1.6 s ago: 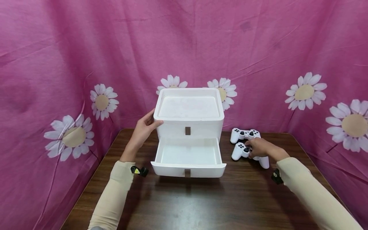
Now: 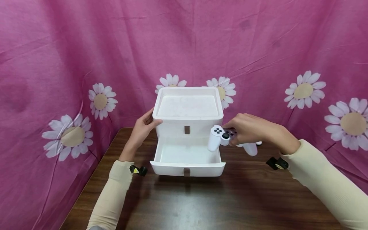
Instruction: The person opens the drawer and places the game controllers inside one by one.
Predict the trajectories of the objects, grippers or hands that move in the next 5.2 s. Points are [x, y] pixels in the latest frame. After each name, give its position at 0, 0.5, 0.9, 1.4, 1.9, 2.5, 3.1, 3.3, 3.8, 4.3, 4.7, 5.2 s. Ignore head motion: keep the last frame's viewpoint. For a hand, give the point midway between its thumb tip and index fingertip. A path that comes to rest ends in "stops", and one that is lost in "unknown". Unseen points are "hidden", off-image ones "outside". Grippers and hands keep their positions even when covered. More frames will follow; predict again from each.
white game controller: [232, 138] [216, 136] [205, 136] [197, 142] [192, 150] stops
right hand: [235, 142] [220, 139] [208, 138] [196, 144] [193, 151] [193, 152] [194, 149] [197, 149] [197, 161] [193, 180] [194, 182] [189, 183]

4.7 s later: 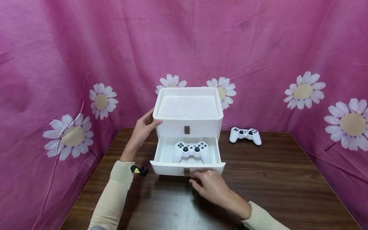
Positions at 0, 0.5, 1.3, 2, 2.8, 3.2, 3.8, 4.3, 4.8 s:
white drawer with brown pull tab: [187, 169] [187, 169] [187, 168] [187, 154] [187, 143] stops
right hand: [194, 182] [189, 182] [187, 175] [187, 159] [188, 145] [188, 144] [192, 155] [189, 156] [190, 158]

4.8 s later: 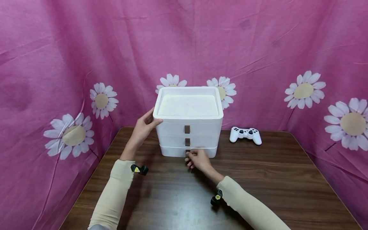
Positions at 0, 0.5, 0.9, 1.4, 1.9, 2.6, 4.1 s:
white drawer with brown pull tab: [188, 153] [187, 157] [187, 164] [187, 171] [186, 176] stops
right hand: [190, 157] [189, 163] [189, 171] [188, 179] [187, 185] [189, 188] [223, 159]

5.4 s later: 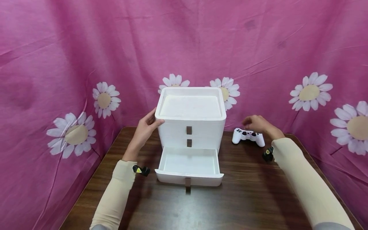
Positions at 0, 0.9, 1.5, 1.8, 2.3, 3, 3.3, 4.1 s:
right hand: [249, 126] [253, 132] [253, 139] [252, 141] stops

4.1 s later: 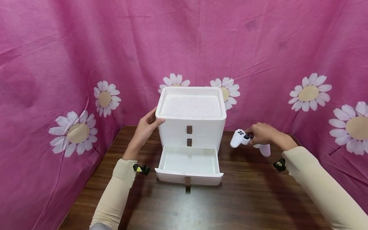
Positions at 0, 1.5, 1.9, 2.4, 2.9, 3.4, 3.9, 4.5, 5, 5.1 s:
white game controller: [251, 140] [242, 146] [238, 146] [225, 149] [209, 153] [200, 155] [198, 160] stops
right hand: [253, 143] [244, 150] [238, 150] [229, 151] [210, 155] [201, 157] [196, 161] stops

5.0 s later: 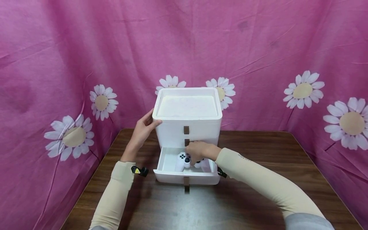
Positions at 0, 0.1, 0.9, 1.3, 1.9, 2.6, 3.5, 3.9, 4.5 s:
white drawer with brown pull tab: [186, 180] [186, 180] [186, 180] [186, 180] [186, 180] [187, 179] [187, 168] [187, 159] hidden
right hand: [193, 164] [193, 163] [197, 161] [199, 172] [195, 189] [187, 187] [187, 173] [188, 164] unknown

